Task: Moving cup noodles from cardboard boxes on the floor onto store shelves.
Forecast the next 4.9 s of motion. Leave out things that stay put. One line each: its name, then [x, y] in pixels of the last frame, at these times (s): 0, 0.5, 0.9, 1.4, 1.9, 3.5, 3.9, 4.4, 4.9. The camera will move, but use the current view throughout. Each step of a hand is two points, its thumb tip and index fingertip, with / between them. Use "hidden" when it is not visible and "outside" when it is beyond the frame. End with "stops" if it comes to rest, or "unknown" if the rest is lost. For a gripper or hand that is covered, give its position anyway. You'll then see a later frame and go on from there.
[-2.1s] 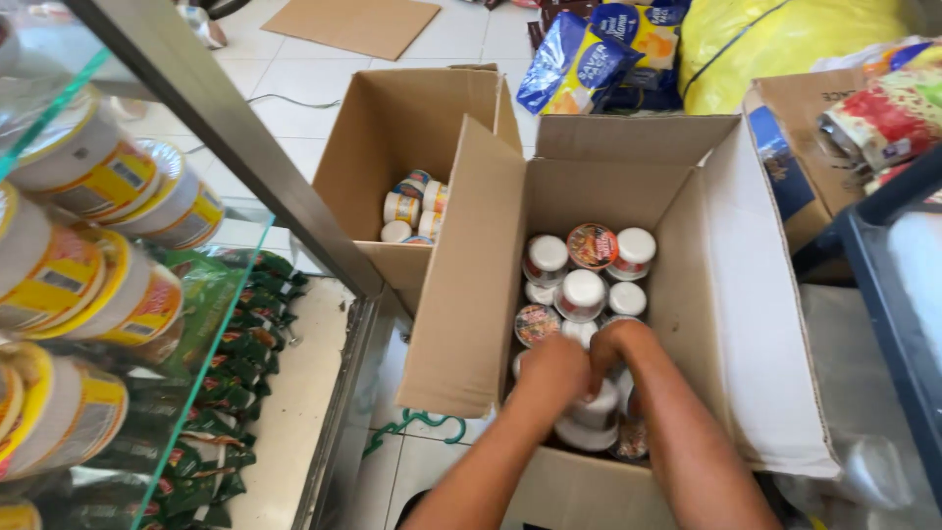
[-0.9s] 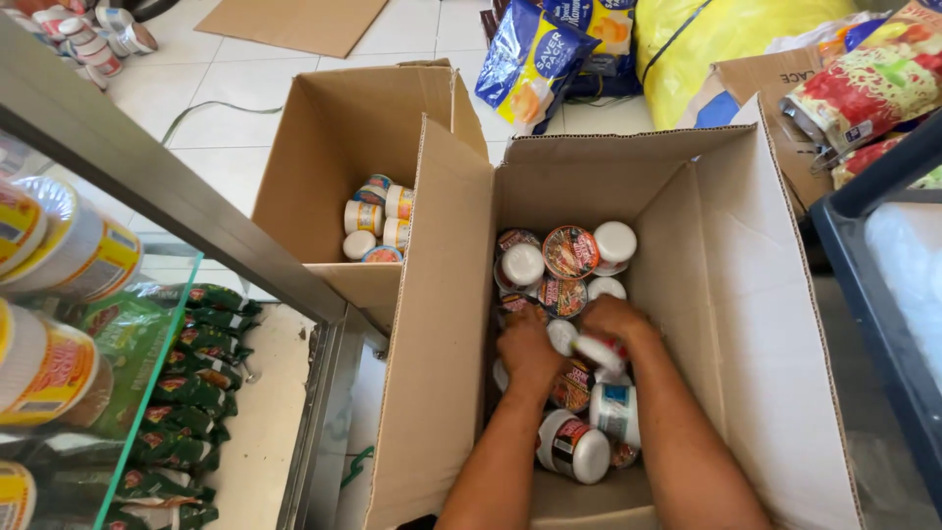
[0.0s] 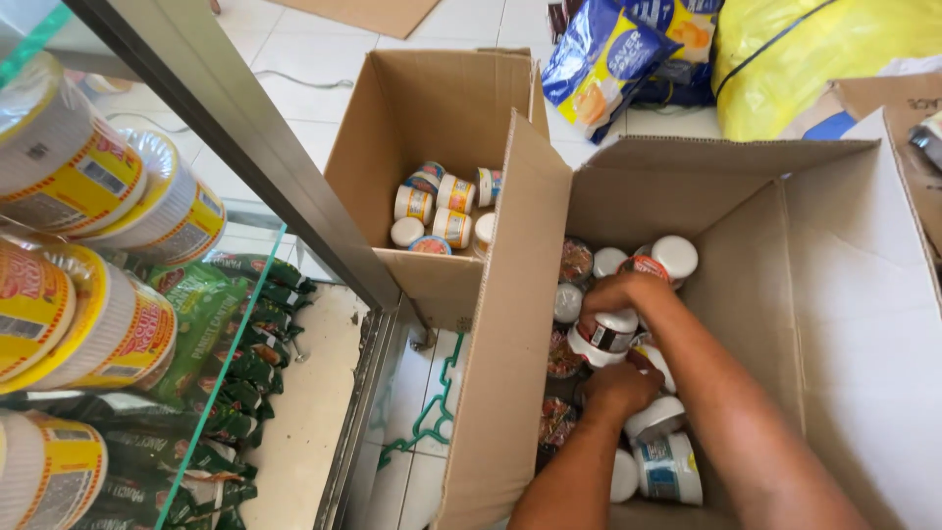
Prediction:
Maggi Magic Sarap cardboard box: [434, 169] [434, 169] [434, 169] [434, 169] [434, 169] outside [722, 4] [708, 17] outside
large cardboard box with pale flaps: [677, 346] [677, 346] [677, 346] [677, 346] [635, 307] [592, 360] outside stops
red and white noodle cup: [669, 370] [658, 366] [642, 408] stops
left hand: [653, 369]/[631, 371] [657, 381]/[635, 379] [650, 360]/[638, 358] [642, 293]/[635, 282] [548, 355]/[532, 297] [468, 359]/[448, 293] [505, 273]/[395, 231] [440, 216]/[427, 202] [441, 214]/[419, 182]
right hand: [588, 294]/[586, 274] [644, 262]/[668, 230] [642, 263]/[648, 262] [660, 332]/[662, 325] [490, 158]/[507, 122] outside outside [732, 239]/[747, 212] [726, 254]/[735, 230]

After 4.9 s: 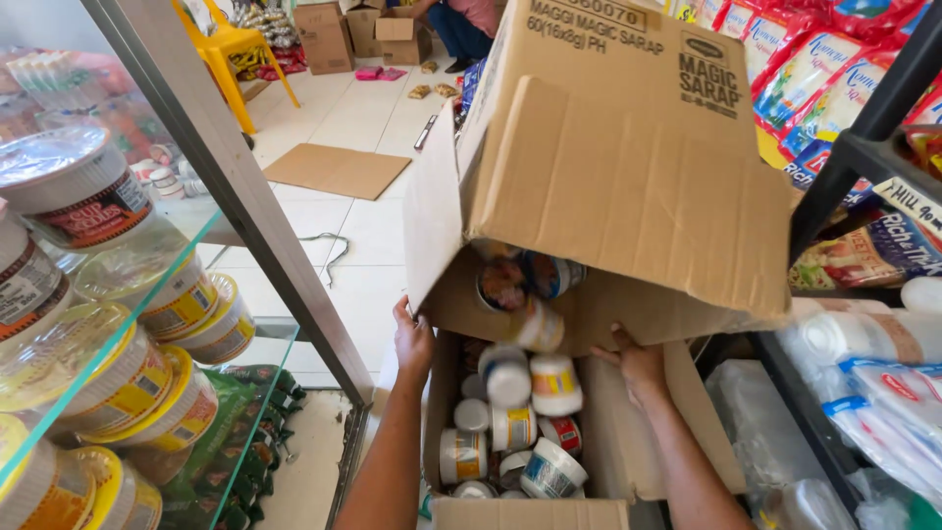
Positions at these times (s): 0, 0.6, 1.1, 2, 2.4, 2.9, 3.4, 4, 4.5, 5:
Maggi Magic Sarap cardboard box: [603, 184] [607, 175] [629, 146] [357, 226] [358, 246] [354, 255] stops
yellow-lidded noodle cup: hidden hidden hidden [517, 404] [522, 389] [523, 405] [520, 416] [520, 414] [522, 417] [503, 388]
left hand: [422, 318]/[406, 296] [419, 311]/[387, 292] [407, 279]/[378, 260] [362, 267]/[332, 265] [382, 276]/[353, 281] outside/[509, 527] [509, 450]/[504, 447] [494, 427]/[498, 407] [498, 446]/[494, 406] [495, 433]/[463, 394]
right hand: [619, 326]/[623, 311] [615, 301]/[624, 280] [623, 266]/[627, 248] [519, 436]/[511, 401] [519, 425]/[524, 384] [521, 431]/[540, 384] [511, 444]/[530, 394] [532, 449]/[540, 392] [529, 454]/[537, 396] [525, 419]/[519, 371]

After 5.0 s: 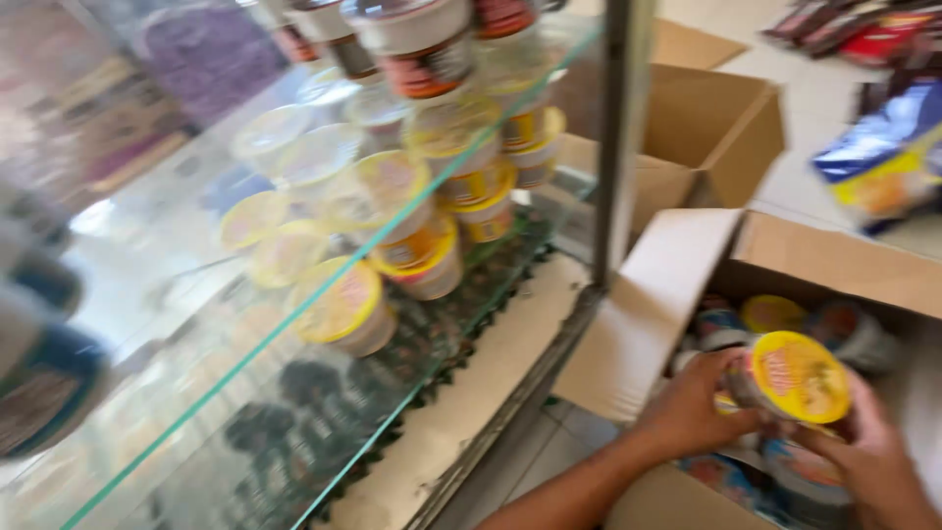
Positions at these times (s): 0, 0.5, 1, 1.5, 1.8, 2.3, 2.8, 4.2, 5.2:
yellow-lidded noodle cup: [792, 380] [522, 373] [273, 278] [249, 182] [247, 177] [253, 180] [244, 172] stops
yellow-lidded noodle cup: [744, 402] [744, 402] [744, 402] [744, 402] [744, 402] [744, 402] [744, 402] [769, 409] [817, 374]
left hand: [762, 419]/[739, 358] [538, 420]/[459, 348] [330, 300]/[271, 292] [244, 209]/[196, 195] [251, 203]/[228, 201] [255, 195]/[215, 186] [319, 234]/[270, 213] [774, 364]/[738, 366] [748, 323]/[758, 357]
right hand: [792, 426]/[813, 373] [585, 408]/[587, 356] [342, 309]/[318, 258] [258, 188]/[267, 182] [263, 183]/[277, 172] [278, 201]/[283, 178] [371, 281]/[354, 251] [749, 450]/[769, 392] [815, 385]/[846, 368]

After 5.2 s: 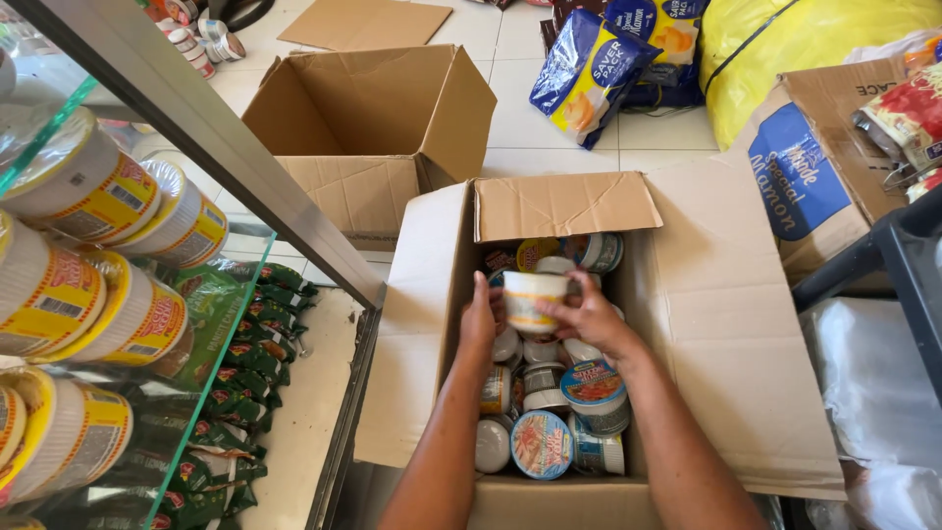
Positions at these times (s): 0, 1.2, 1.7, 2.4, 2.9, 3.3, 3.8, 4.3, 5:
yellow-lidded noodle cup: [536, 302] outside outside outside outside stops
yellow-lidded noodle cup: [568, 322] [568, 322] [568, 322] [568, 322] [568, 322] [568, 322] [568, 322] [570, 333] [565, 286]
left hand: [482, 277]/[508, 297] outside outside outside outside outside [548, 313]/[545, 312] [537, 326]/[543, 338] [509, 274]/[539, 267]
right hand: [538, 313]/[561, 277] [338, 409]/[324, 379] outside outside outside outside [568, 274]/[563, 269] [558, 339]/[568, 298] [598, 273]/[582, 272]

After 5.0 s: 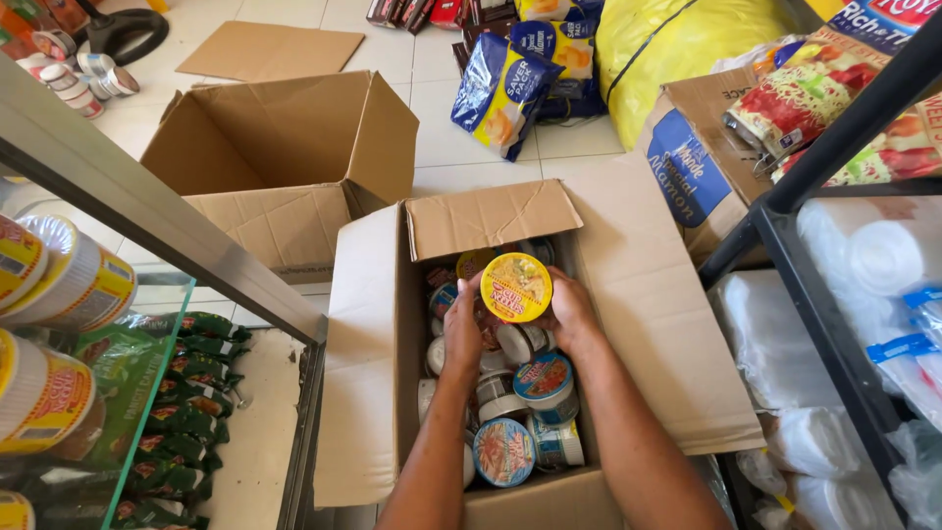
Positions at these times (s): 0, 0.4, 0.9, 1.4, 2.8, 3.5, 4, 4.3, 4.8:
yellow-lidded noodle cup: [515, 289] [508, 293] [449, 312] outside outside outside stops
yellow-lidded noodle cup: [428, 396] [428, 396] [428, 396] [428, 396] [428, 396] [428, 396] [428, 396] [438, 359] [454, 300]
left hand: [461, 283]/[488, 273] [467, 292]/[487, 297] [417, 329]/[420, 301] outside outside outside [432, 309]/[430, 305] [443, 288]/[435, 287] [417, 279]/[424, 274]
right hand: [544, 273]/[530, 274] [540, 277]/[525, 288] [513, 288]/[490, 284] outside outside outside [434, 373]/[426, 364] [432, 417]/[439, 376] [453, 326]/[463, 273]

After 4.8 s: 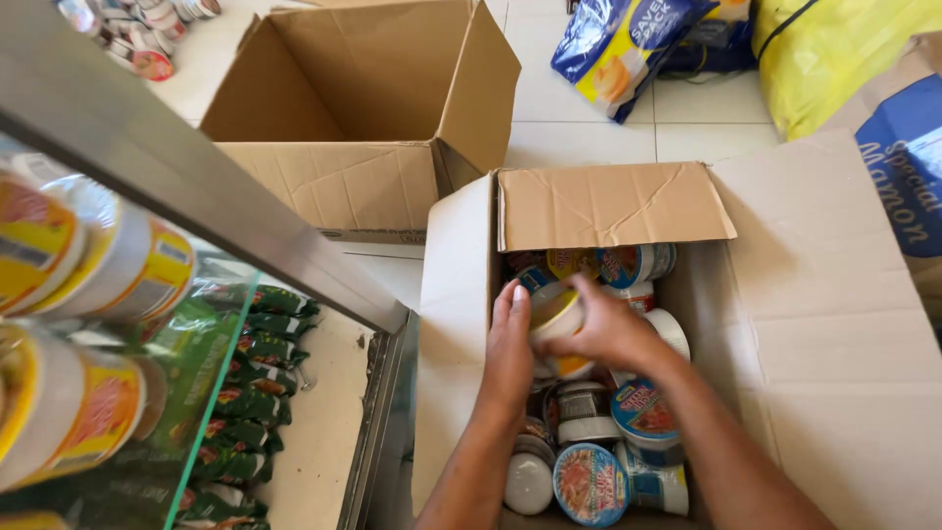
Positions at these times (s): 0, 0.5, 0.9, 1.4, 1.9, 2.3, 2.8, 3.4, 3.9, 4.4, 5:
yellow-lidded noodle cup: [559, 327] [598, 311] [556, 305] [551, 315] [562, 427] outside hidden outside outside outside outside
left hand: [515, 294]/[520, 280] [527, 294]/[555, 288] [511, 292]/[529, 276] [521, 302]/[533, 286] [501, 369]/[530, 320] outside/[426, 505] unknown
right hand: [549, 352]/[566, 280] [614, 288]/[592, 257] [603, 291]/[574, 259] [601, 307]/[575, 272] [609, 386]/[599, 322] outside/[548, 435] outside outside outside outside outside

